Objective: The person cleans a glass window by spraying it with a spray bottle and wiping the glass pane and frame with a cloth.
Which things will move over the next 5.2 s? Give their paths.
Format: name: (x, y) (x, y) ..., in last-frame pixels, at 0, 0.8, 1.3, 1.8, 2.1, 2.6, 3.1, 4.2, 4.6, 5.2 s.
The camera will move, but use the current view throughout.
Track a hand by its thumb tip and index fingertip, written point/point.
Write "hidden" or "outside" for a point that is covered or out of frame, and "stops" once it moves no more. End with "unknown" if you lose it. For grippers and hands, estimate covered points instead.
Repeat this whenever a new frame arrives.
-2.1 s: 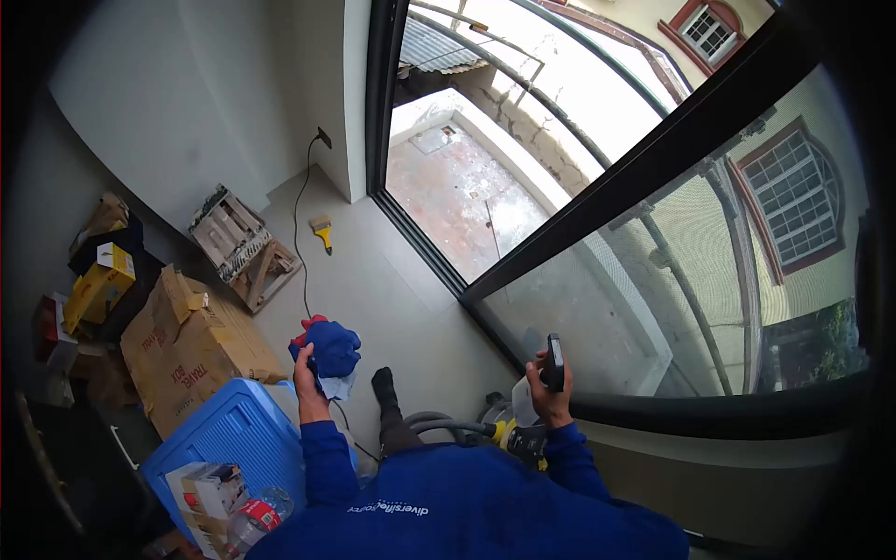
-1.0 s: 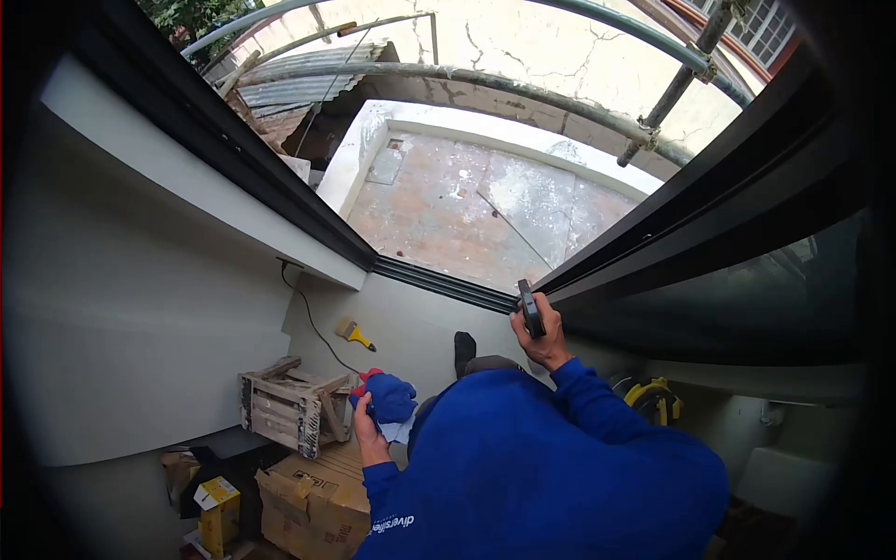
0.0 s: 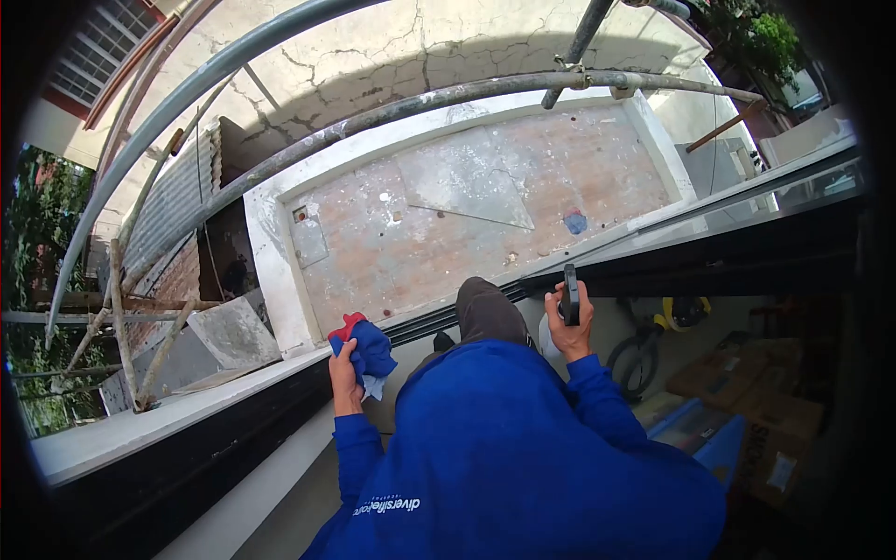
white spray bottle with black trigger: (563, 311) (598, 183) (624, 193) (645, 183) (629, 186) (627, 188) (628, 189) (628, 190) (638, 188) (637, 175)
bunch of blue and red cloths: (367, 350) (484, 181) (622, 166) (611, 203) (595, 211) (583, 215) (592, 213) (591, 206) (595, 209) (601, 219)
left hand: (354, 339)/(352, 344) (484, 176)/(480, 175) (627, 161)/(630, 160) (624, 200)/(622, 203) (607, 211)/(605, 214) (596, 215)/(591, 218) (605, 215)/(600, 219) (602, 208)/(600, 211) (605, 213)/(602, 217) (600, 224)/(593, 227)
right hand: (550, 294)/(560, 289) (597, 171)/(605, 173) (632, 192)/(636, 196) (655, 184)/(656, 191) (643, 189)/(645, 196) (638, 189)/(642, 196) (640, 198)/(639, 203) (645, 207)/(645, 215) (653, 200)/(653, 207) (654, 189)/(652, 195)

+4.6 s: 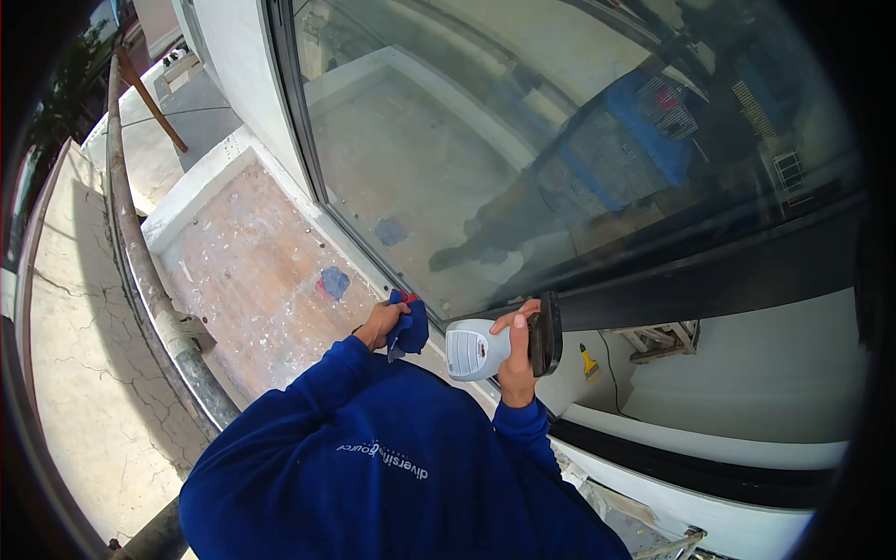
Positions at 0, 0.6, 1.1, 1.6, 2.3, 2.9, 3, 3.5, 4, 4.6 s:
white spray bottle with black trigger: (494, 346) (468, 354) (471, 376) (461, 384) (481, 390) (480, 382) (480, 379) (475, 373) (477, 370) (470, 378)
bunch of blue and red cloths: (407, 323) (439, 323) (453, 325) (461, 333) (468, 332) (467, 331) (461, 328) stops
left hand: (409, 308)/(410, 309) (450, 323)/(461, 332) (463, 328)/(469, 335) (467, 340)/(470, 337) (474, 341)/(475, 341) (467, 336)/(466, 332) (465, 334)/(466, 333) (465, 335)/(471, 343) (455, 335)/(461, 344) (459, 338)/(464, 338)
right hand: (512, 315)/(517, 309) (486, 315)/(492, 313) (461, 428)/(504, 324) (553, 380)/(507, 355) (554, 395)/(526, 403) (530, 373)/(529, 371) (539, 385)/(516, 354) (470, 376)/(496, 349) (490, 359)/(509, 352) (478, 412)/(503, 342)

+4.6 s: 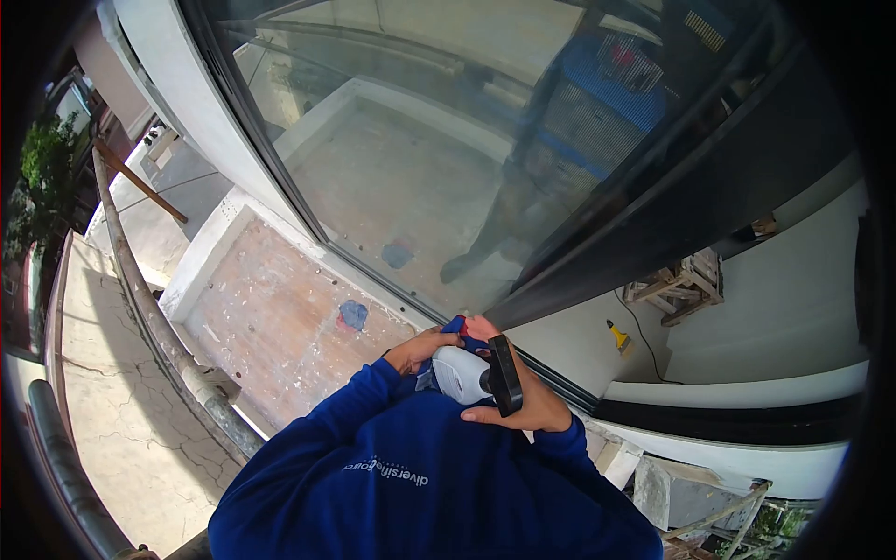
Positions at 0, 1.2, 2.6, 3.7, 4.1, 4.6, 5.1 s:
right hand: (468, 406)/(478, 333) (523, 362)/(492, 338) (546, 341)/(531, 331) (466, 380)/(491, 329) (483, 348)/(500, 348) (476, 351)/(494, 331) (471, 356)/(486, 340)

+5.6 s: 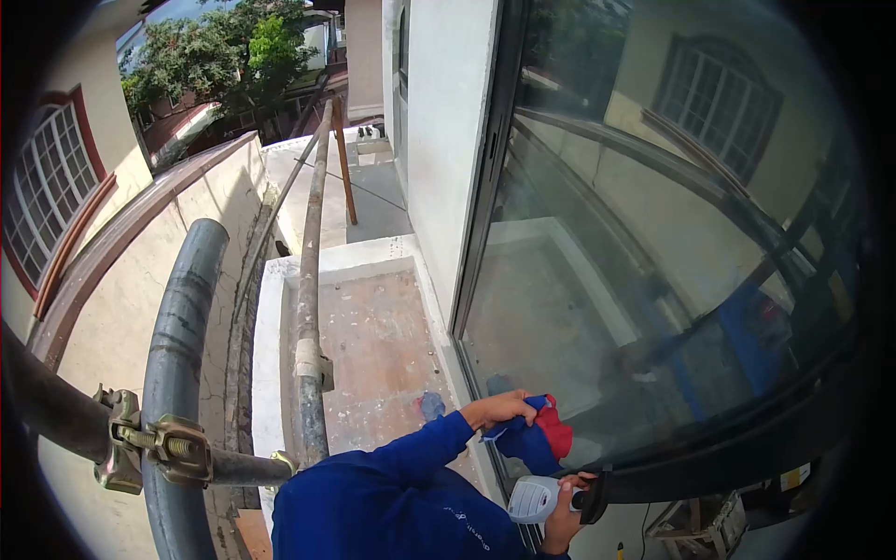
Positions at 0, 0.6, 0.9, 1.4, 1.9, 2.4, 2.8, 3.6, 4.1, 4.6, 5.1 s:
white spray bottle with black trigger: (547, 500) (578, 496) (588, 495) (581, 519) (574, 507) (563, 506) (582, 496) (576, 509) stops
bunch of blue and red cloths: (536, 437) (551, 495) (568, 483) (567, 490) (568, 480) (559, 499) (567, 512) (527, 506) (526, 509) (521, 505) (522, 503)
left hand: (534, 419)/(541, 418) (601, 455)/(604, 462) (607, 455)/(610, 457) (605, 463)/(613, 459) (614, 458)/(615, 457) (575, 505)/(589, 497) (588, 504)/(601, 486) (538, 525)/(568, 507) stops
right hand: (566, 483)/(579, 475) (559, 481)/(571, 478) (565, 485)/(585, 478) (577, 502)/(596, 471) (579, 476)/(596, 452) (530, 511)/(554, 471) (568, 492)/(578, 481) (592, 491)/(608, 473) (602, 485)/(607, 488) (598, 484)/(602, 490) (592, 488)/(598, 490)

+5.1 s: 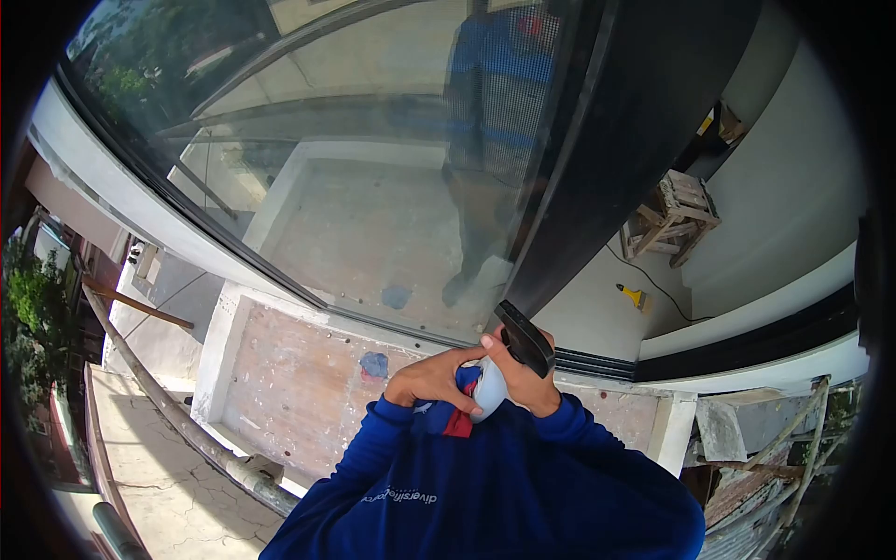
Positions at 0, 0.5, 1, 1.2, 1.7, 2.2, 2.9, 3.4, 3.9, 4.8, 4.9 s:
white spray bottle with black trigger: (498, 372) (501, 368) (471, 342) (480, 349) (482, 359) (483, 367) (502, 372) (515, 380) (578, 383) (611, 366) (608, 363)
bunch of blue and red cloths: (451, 407) (456, 408) (446, 383) (456, 391) (454, 402) (455, 407) (465, 409) (476, 411) (507, 403) (526, 419) (522, 418)
left hand: (480, 413)/(502, 362) (482, 409)/(501, 355) (469, 386)/(469, 324) (473, 388)/(473, 324) (479, 400)/(482, 342) (477, 403)/(482, 351) (494, 404)/(499, 360) (508, 409)/(518, 363) (536, 397)/(544, 352) (558, 394)/(553, 365) (553, 391)/(548, 360)
right hand: (479, 345)/(491, 336) (481, 339)/(493, 331) (461, 350)/(470, 324) (448, 334)/(461, 320) (457, 333)/(475, 325) (456, 337)/(470, 325) (481, 345)/(497, 343) (506, 350)/(519, 351) (618, 351)/(603, 354) (677, 322)/(659, 335) (677, 317)/(657, 329)

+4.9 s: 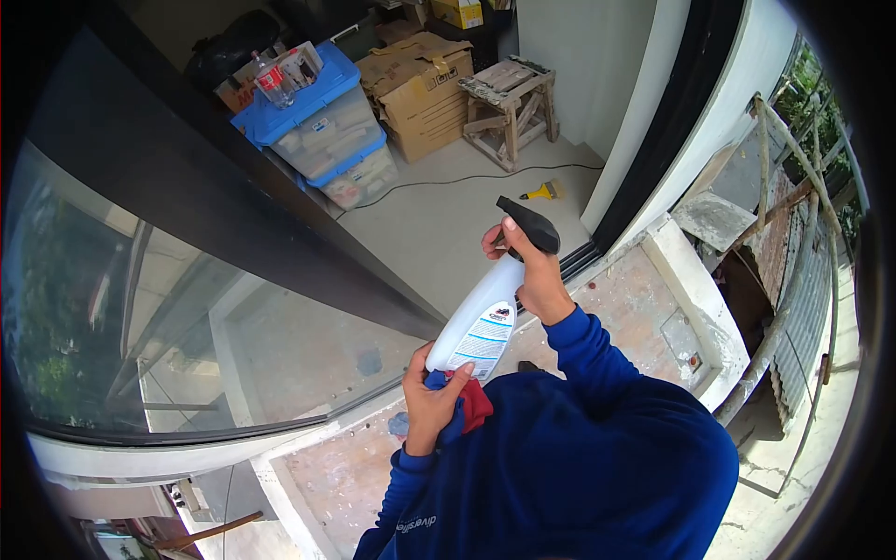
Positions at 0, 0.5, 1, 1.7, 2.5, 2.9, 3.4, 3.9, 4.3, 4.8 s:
white spray bottle with black trigger: (487, 308) (477, 311) (468, 317) (472, 312) (437, 326) (450, 325) (462, 321) (489, 327) (542, 285) (621, 214)
bunch of blue and red cloths: (465, 406) (459, 412) (461, 405) (464, 427) (456, 427) (458, 427) (452, 427) (446, 423) (494, 375) (571, 288)
left hand: (471, 365)/(446, 344) (465, 373)/(438, 354) (464, 378)/(427, 361) (475, 383)/(448, 352) (464, 390)/(451, 367) (472, 388)/(460, 365) (470, 389)/(467, 367) (472, 388)/(471, 365) (519, 339)/(514, 320) (598, 259)/(592, 269)
right hand: (505, 217)/(501, 241) (515, 218)/(477, 220) (500, 216)/(483, 228) (522, 207)/(482, 222) (434, 245)/(406, 278) (454, 260)/(417, 266) (451, 250)/(447, 272) (490, 276)/(493, 280) (568, 228)/(563, 240) (641, 164)/(635, 172)

